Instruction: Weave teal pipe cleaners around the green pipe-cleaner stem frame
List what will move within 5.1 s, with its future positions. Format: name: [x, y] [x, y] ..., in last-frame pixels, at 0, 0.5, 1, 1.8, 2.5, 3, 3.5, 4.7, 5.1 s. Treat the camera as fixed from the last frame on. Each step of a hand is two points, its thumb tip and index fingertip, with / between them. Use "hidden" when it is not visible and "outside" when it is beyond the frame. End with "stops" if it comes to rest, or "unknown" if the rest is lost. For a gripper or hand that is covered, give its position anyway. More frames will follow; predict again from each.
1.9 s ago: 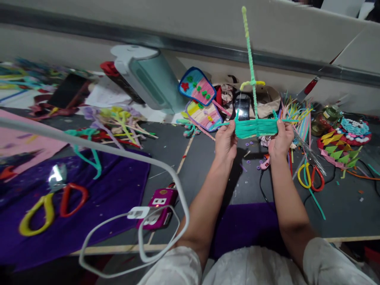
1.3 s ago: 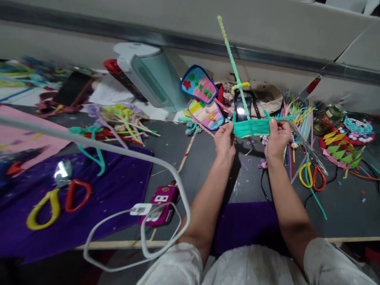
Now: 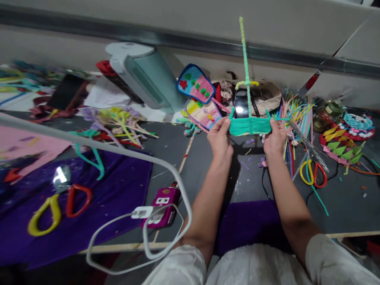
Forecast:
teal pipe-cleaner weave on green stem frame: [250, 125] [251, 125] [252, 125] [255, 129] [255, 132] [254, 131] [251, 130] [248, 131] [245, 130]
left hand: [230, 117]/[227, 119] [236, 119]/[232, 121] [235, 120]/[231, 121] [240, 124]/[237, 125] [242, 128]/[241, 124] [241, 122]/[230, 124] [234, 121]/[229, 128] [234, 124]/[231, 125] [230, 123]/[228, 123]
right hand: [273, 117]/[274, 124] [274, 115]/[275, 122] [274, 114]/[275, 122] [275, 118]/[277, 125] [272, 122]/[274, 126] [273, 118]/[273, 126] [274, 119]/[274, 126] [267, 119]/[266, 125] [264, 119]/[263, 126]

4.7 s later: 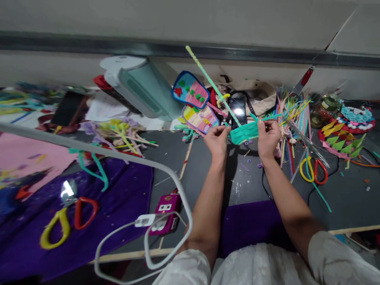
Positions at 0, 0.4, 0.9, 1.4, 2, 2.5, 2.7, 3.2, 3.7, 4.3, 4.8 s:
teal pipe-cleaner weave on green stem frame: [244, 132] [241, 132] [240, 132] [247, 132] [249, 133] [252, 133] [253, 132] [253, 132] [251, 132] stops
left hand: [230, 127]/[227, 128] [226, 126]/[224, 126] [225, 125]/[222, 126] [234, 126]/[227, 128] [233, 126]/[231, 127] [236, 129]/[230, 124] [238, 130]/[231, 124] [241, 130]/[230, 122] [236, 129]/[226, 126] [235, 126]/[233, 128] [231, 124]/[227, 127]
right hand: [261, 119]/[261, 125] [258, 119]/[258, 126] [257, 120]/[258, 126] [266, 117]/[267, 124] [268, 120]/[269, 125] [272, 117]/[273, 124] [272, 119]/[274, 125] [273, 117]/[274, 124] [269, 116]/[271, 123] stops

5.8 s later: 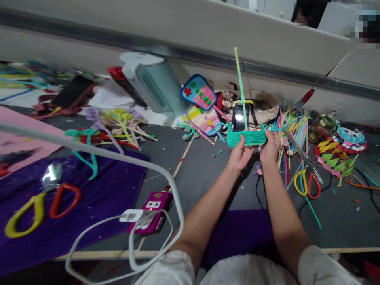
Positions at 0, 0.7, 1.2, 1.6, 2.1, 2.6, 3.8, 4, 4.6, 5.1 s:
left hand: [244, 132]/[248, 126] [248, 134]/[252, 130] [245, 129]/[249, 129] [246, 130]/[250, 130] [246, 130]/[249, 130] [246, 131]/[247, 131] [240, 131]/[245, 126] [244, 131]/[247, 128] [242, 133]/[239, 133] [237, 130]/[236, 131]
right hand: [267, 131]/[269, 135] [265, 129]/[264, 131] [262, 132]/[263, 132] [262, 133]/[265, 130] [263, 132]/[263, 130] [261, 134]/[261, 125] [262, 129]/[263, 132] [263, 129]/[265, 132] [268, 129]/[270, 132] [265, 132]/[267, 130]

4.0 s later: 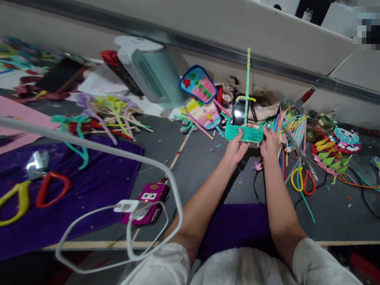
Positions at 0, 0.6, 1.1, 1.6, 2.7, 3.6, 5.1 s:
teal pipe-cleaner weave on green stem frame: [245, 133] [250, 134] [251, 139] [252, 137] [248, 136] [251, 138] [242, 136]
left hand: [243, 127]/[246, 124] [241, 128]/[238, 129] [237, 126]/[236, 127] [238, 126]/[236, 129] [236, 129]/[233, 129] [239, 129]/[236, 129] [231, 126]/[232, 129]
right hand: [262, 126]/[264, 129] [267, 126]/[269, 129] [265, 128]/[266, 127] [268, 126]/[269, 127] [262, 124]/[262, 126] [268, 125]/[269, 127] [255, 128]/[253, 129]

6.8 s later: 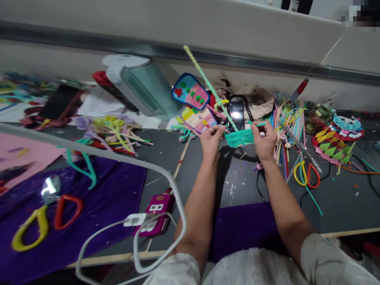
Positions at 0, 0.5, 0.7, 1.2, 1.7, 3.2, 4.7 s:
teal pipe-cleaner weave on green stem frame: [239, 138] [245, 137] stops
left hand: [226, 126]/[224, 129] [230, 125]/[229, 128] [232, 128]/[228, 127] [230, 127]/[228, 127] [234, 127]/[226, 127] [230, 125]/[226, 128] [233, 128]/[229, 130]
right hand: [253, 125]/[252, 127] [262, 121]/[263, 124] [263, 121]/[263, 124] [264, 121]/[266, 122] [261, 123]/[260, 124] [263, 120]/[264, 123] [264, 120]/[265, 122]

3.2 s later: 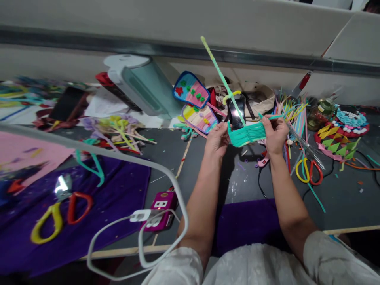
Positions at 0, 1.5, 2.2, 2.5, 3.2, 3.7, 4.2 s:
right hand: [263, 117]/[264, 119] [264, 116]/[265, 119] [255, 122]/[253, 123] [259, 120]/[258, 122] [262, 118]/[264, 120] stops

